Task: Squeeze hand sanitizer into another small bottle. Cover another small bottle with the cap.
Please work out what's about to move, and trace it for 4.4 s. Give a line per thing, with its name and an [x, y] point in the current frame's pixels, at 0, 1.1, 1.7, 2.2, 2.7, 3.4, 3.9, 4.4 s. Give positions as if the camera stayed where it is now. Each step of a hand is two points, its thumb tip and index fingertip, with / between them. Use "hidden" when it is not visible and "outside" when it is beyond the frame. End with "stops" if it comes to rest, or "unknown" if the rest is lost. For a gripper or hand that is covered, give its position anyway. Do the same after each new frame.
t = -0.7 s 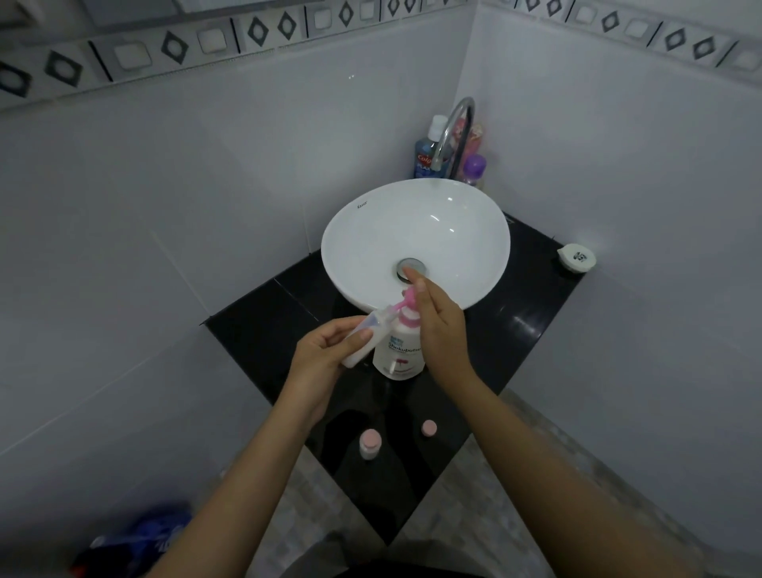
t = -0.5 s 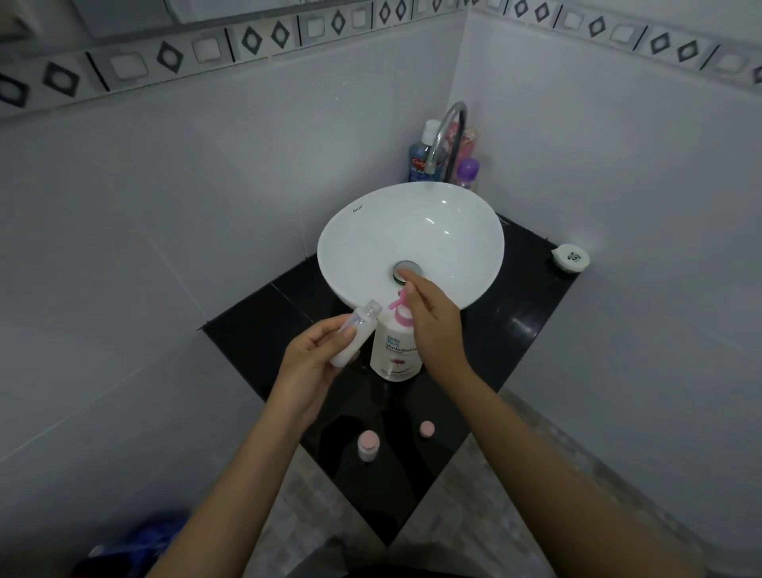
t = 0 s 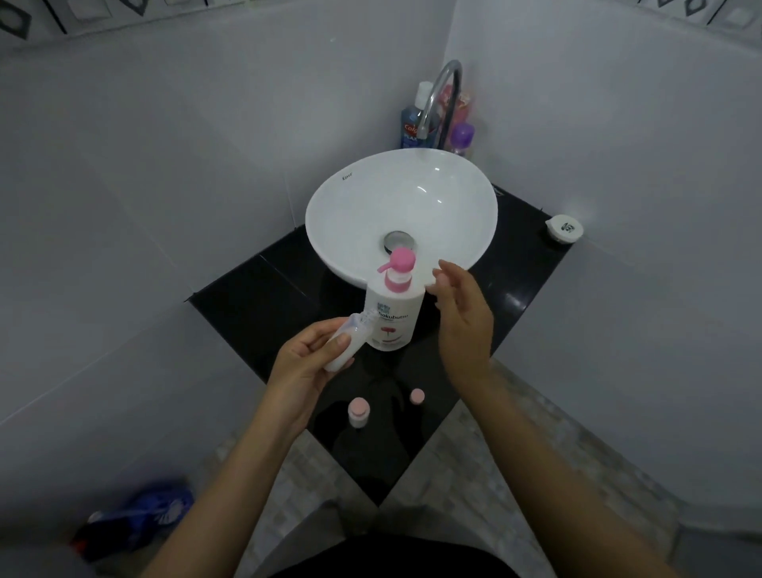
small translucent bottle: [350, 340] [370, 368] [376, 370] [375, 365] [379, 362] [394, 362] stops
small pink bottle cap: [417, 396] [426, 337] [416, 359] [417, 353] [420, 350] [438, 349] stops
left hand: [347, 337]/[353, 318] [370, 367]/[372, 346] [385, 369]/[384, 349] [382, 365]/[383, 344] [382, 362]/[386, 343] [393, 368]/[396, 341] [392, 364]/[397, 342] [398, 368]/[399, 341]
right hand: [442, 278]/[440, 262] [428, 342]/[420, 322] [416, 340]/[418, 361] [418, 343]/[413, 334] [423, 343]/[418, 340] [435, 345]/[426, 342] [440, 341]/[421, 334] [443, 340]/[424, 334]

